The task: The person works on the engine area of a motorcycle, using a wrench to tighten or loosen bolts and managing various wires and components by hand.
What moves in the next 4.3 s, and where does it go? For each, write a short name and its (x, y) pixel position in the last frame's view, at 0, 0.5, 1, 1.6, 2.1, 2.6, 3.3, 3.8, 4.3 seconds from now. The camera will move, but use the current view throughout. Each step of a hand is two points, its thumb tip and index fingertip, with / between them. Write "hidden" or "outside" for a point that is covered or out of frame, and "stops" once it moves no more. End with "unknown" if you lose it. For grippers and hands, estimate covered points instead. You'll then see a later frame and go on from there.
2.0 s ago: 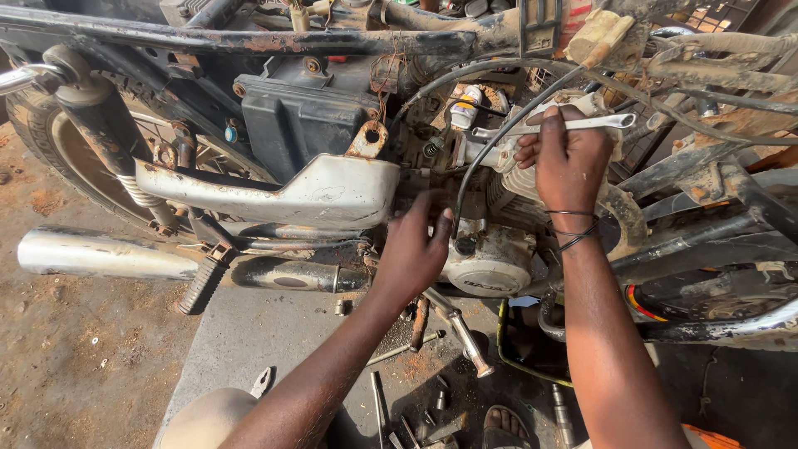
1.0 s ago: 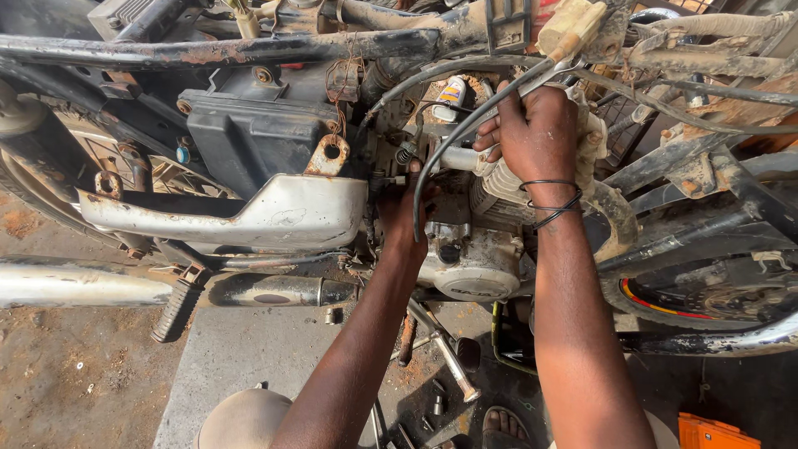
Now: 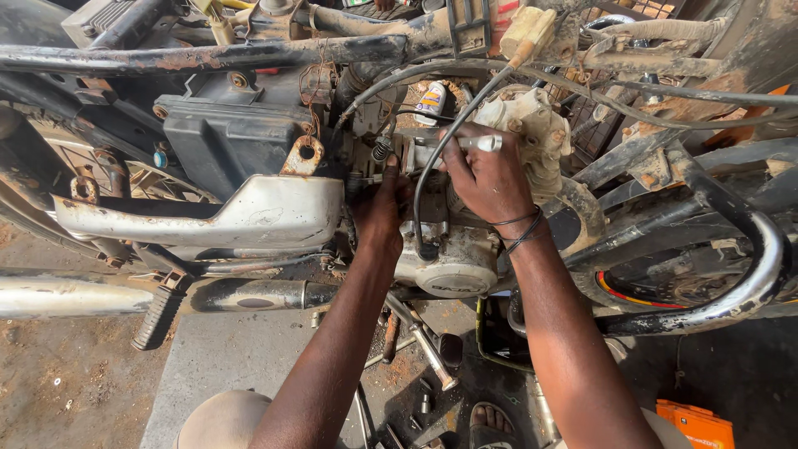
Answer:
silver ring wrench: (461, 142) (483, 116) (476, 103) (468, 115) (462, 120) (483, 114) (465, 96) (470, 133) (456, 146)
right hand: (446, 134)/(443, 145) (472, 110)/(459, 117) (462, 95)/(448, 117) (451, 108)/(436, 131) (454, 111)/(438, 130) (472, 105)/(458, 137) (452, 95)/(445, 131) (451, 127)/(441, 148) (448, 139)/(441, 144)

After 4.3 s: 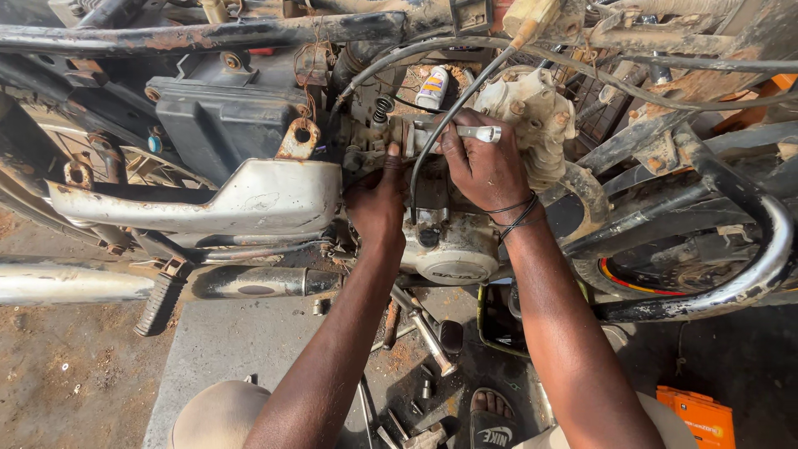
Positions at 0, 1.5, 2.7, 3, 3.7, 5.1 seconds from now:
silver ring wrench: (459, 130) (474, 134) (507, 74) (494, 87) (491, 83) (485, 118)
left hand: (395, 150)/(403, 168) (399, 149)/(401, 162) (401, 156)/(418, 170) (400, 158)/(420, 177) (400, 158)/(419, 176) (396, 161)/(413, 179)
right hand: (450, 122)/(444, 128) (462, 119)/(455, 127) (485, 64)/(476, 92) (476, 76)/(467, 103) (475, 78)/(466, 99) (471, 108)/(465, 121)

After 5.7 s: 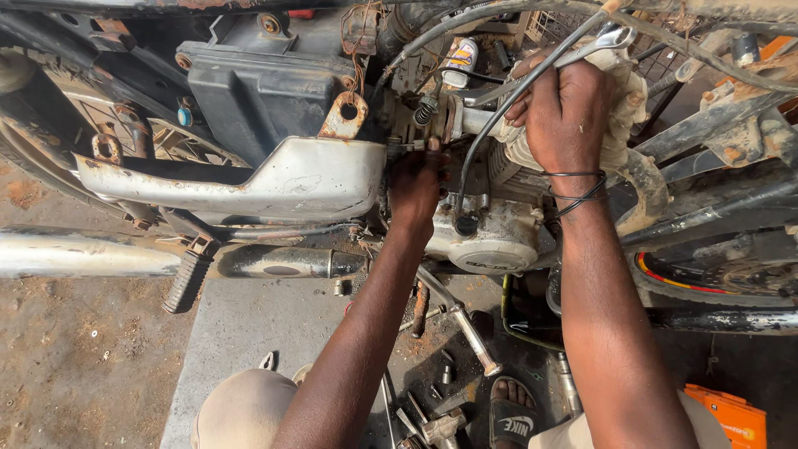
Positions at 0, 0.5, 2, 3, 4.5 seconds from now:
silver ring wrench: (555, 65) (532, 73) (528, 95) (465, 149) (421, 146)
left hand: (433, 144)/(449, 162) (431, 144)/(442, 159) (433, 143)/(445, 156) (468, 181)/(459, 169) (452, 124)/(404, 155)
right hand: (542, 56)/(517, 74) (516, 69)/(499, 84) (516, 93)/(501, 99) (498, 158)/(493, 153) (491, 99)/(475, 93)

